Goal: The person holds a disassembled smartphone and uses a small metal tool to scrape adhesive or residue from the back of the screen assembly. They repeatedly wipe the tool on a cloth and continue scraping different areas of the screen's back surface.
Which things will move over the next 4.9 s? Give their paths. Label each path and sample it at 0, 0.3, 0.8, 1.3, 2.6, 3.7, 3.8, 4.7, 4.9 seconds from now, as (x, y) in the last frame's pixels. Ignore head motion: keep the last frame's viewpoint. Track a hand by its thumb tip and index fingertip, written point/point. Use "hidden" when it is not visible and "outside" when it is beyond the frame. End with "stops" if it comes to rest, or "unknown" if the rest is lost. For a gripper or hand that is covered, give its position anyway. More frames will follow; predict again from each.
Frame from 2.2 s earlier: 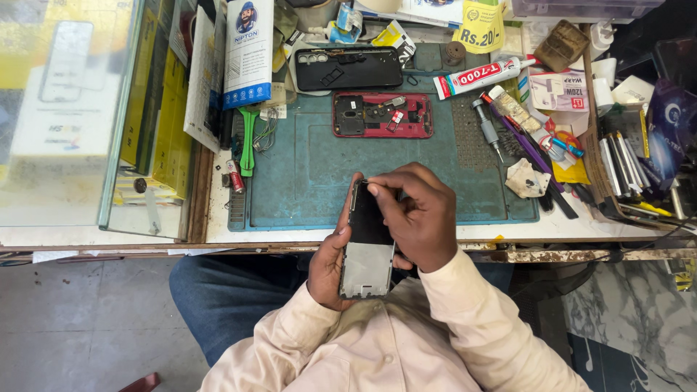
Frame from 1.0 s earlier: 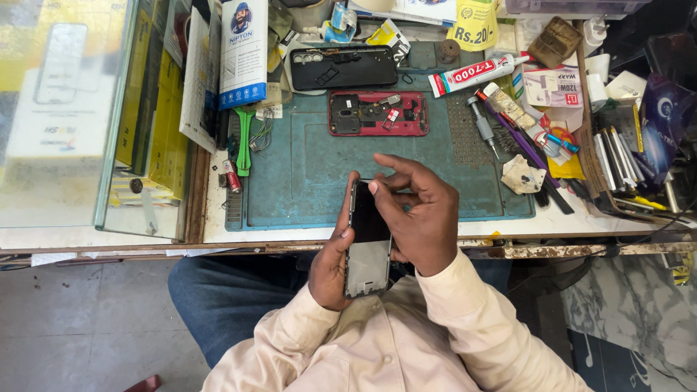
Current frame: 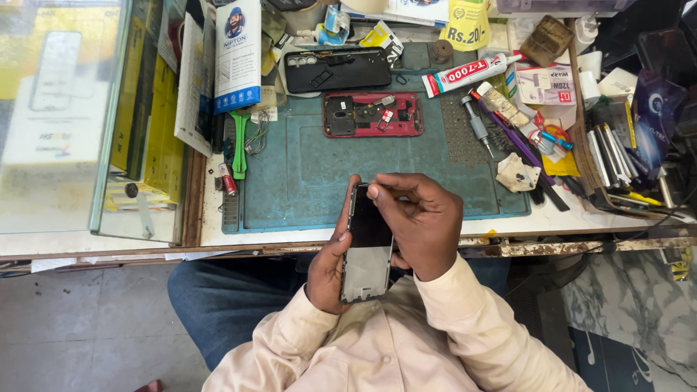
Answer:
black and silver phone screen assembly: (369, 243) (366, 243) (361, 239) (352, 236) (346, 238) stops
small metal scraping blade: (369, 186) (365, 192) (357, 201) (350, 210) (322, 234) (323, 231) (324, 225) (313, 235) (314, 233)
left hand: (347, 231)/(359, 178) (346, 230)/(358, 177) (339, 227)/(353, 179) (315, 214)/(349, 181) (315, 216)/(346, 192) (317, 216)/(346, 215) (314, 219)/(342, 217) (317, 217)/(344, 216) (316, 218)/(345, 223)
right hand: (376, 193)/(379, 180) (369, 202)/(370, 194) (364, 211)/(365, 203) (362, 216)/(361, 206) (329, 241)/(333, 234) (332, 237)/(335, 226) (334, 232)/(335, 221) (321, 240)/(322, 235) (321, 236)/(324, 232)

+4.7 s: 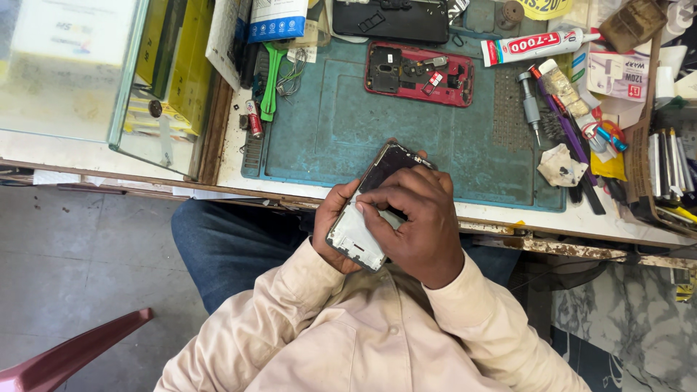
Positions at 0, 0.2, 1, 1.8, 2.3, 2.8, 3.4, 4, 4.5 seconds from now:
small metal scraping blade: (355, 200) (356, 198) (359, 194) (351, 200) (360, 188) (354, 197) (352, 195) (340, 216) hidden
left hand: (352, 181)/(383, 185) (351, 181)/(382, 193) (351, 184)/(390, 188) (348, 182)/(389, 193) (350, 183)/(389, 184) (350, 180)/(390, 194) (347, 182)/(384, 189) (344, 180)/(380, 171) (348, 178)/(398, 169)
right hand: (363, 207)/(366, 202) (362, 203)/(367, 199) (367, 199)/(371, 195) (359, 206)/(364, 202) (367, 192)/(371, 188) (361, 203)/(368, 199) (361, 200)/(365, 196) (345, 226)/(354, 224) (342, 244)/(347, 237)

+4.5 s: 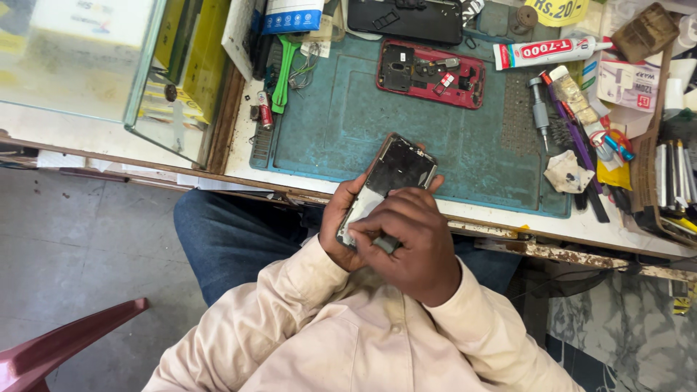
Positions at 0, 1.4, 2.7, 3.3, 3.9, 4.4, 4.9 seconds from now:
black and silver phone screen assembly: (387, 196) (398, 188) (407, 159) (407, 161) (405, 154) stops
small metal scraping blade: hidden (466, 185) (459, 162) (478, 156) (493, 158) (425, 143) (348, 120)
left hand: (363, 172)/(413, 166) (395, 166)/(441, 121) (368, 190)/(361, 125) (368, 186)/(361, 126) (395, 216)/(405, 159) (400, 217)/(404, 165) (377, 196)/(370, 160)
right hand: (356, 236)/(361, 229) (476, 186)/(472, 181) (469, 164)/(464, 162) (487, 158)/(486, 155) (500, 158)/(503, 148) (434, 148)/(435, 139) (352, 122)/(362, 122)

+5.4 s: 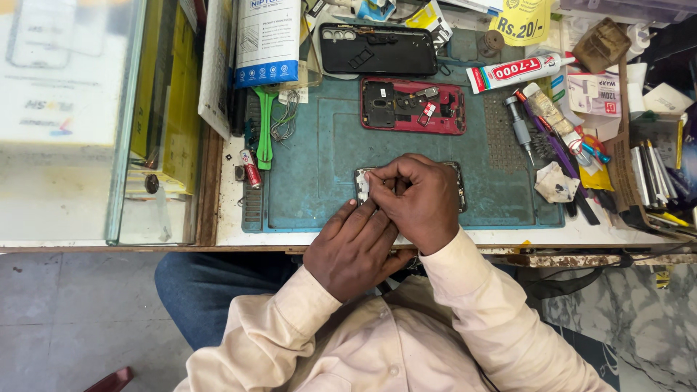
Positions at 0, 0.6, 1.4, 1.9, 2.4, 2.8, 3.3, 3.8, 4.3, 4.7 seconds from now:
small metal scraping blade: (366, 174) (377, 174) (374, 176) (384, 175) (384, 170) (380, 169) (380, 171) (377, 172) (377, 171) (417, 171)
left hand: (411, 249)/(395, 218) (413, 251)/(398, 221) (413, 255)/(400, 223) (411, 256)/(400, 216) (413, 253)/(403, 211) (421, 251)/(409, 213) stops
right hand: (369, 177)/(379, 176) (380, 176)/(391, 183) (376, 179)/(387, 180) (389, 179)/(397, 181) (394, 173)/(395, 169) (389, 171)/(391, 167) (390, 173)/(392, 169) (386, 174)/(389, 170) (386, 173)/(388, 169) (423, 175)/(428, 171)

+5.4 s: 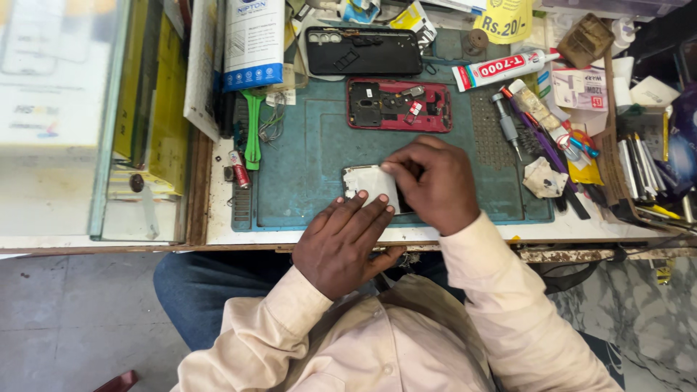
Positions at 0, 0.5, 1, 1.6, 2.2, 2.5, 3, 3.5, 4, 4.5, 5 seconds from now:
small metal scraping blade: (380, 164) (379, 165) (353, 167) (346, 169) (350, 174) (417, 154) (477, 165) (481, 156) (466, 154) (464, 152) (472, 155)
left hand: (399, 247)/(389, 208) (399, 248)/(389, 208) (394, 247)/(382, 207) (395, 249)/(383, 213) (398, 253)/(386, 215) (401, 254)/(390, 213) (448, 270)/(439, 206) (458, 240)/(446, 185) (450, 232)/(436, 180) (445, 231)/(433, 179) (457, 240)/(445, 187)
right hand: (388, 165)/(393, 164) (385, 166)/(390, 162) (358, 167)/(363, 164) (353, 169)/(358, 167) (357, 175)/(362, 171) (421, 157)/(427, 153) (482, 170)/(484, 163) (488, 160)/(489, 153) (471, 157)/(473, 154) (469, 155)/(472, 151) (479, 158)/(481, 153)

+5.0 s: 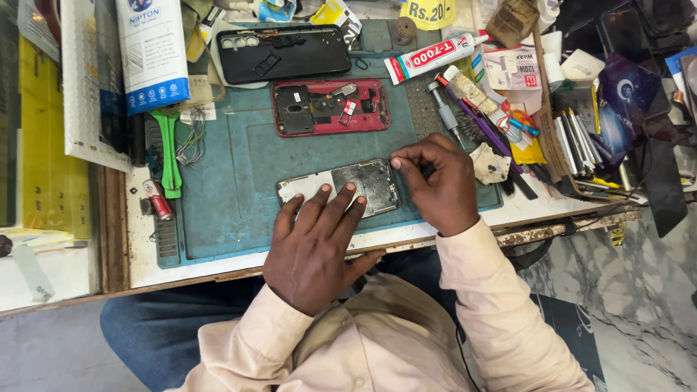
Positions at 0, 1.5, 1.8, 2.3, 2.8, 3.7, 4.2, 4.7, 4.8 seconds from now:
small metal scraping blade: (389, 160) (392, 160) (397, 160) (405, 166) (411, 162) (409, 163) (405, 162) stops
left hand: (378, 255)/(359, 201) (387, 256)/(367, 200) (393, 259)/(373, 203) (397, 263)/(377, 206) (395, 260)/(376, 204) (395, 259)/(374, 202) stops
right hand: (396, 162)/(397, 156) (399, 160)/(400, 153) (405, 160)/(404, 155) (419, 174)/(409, 158) (417, 167)/(418, 157) (416, 167)/(414, 157) (417, 166)/(413, 159) (412, 172)/(410, 163) (412, 171)/(410, 163)

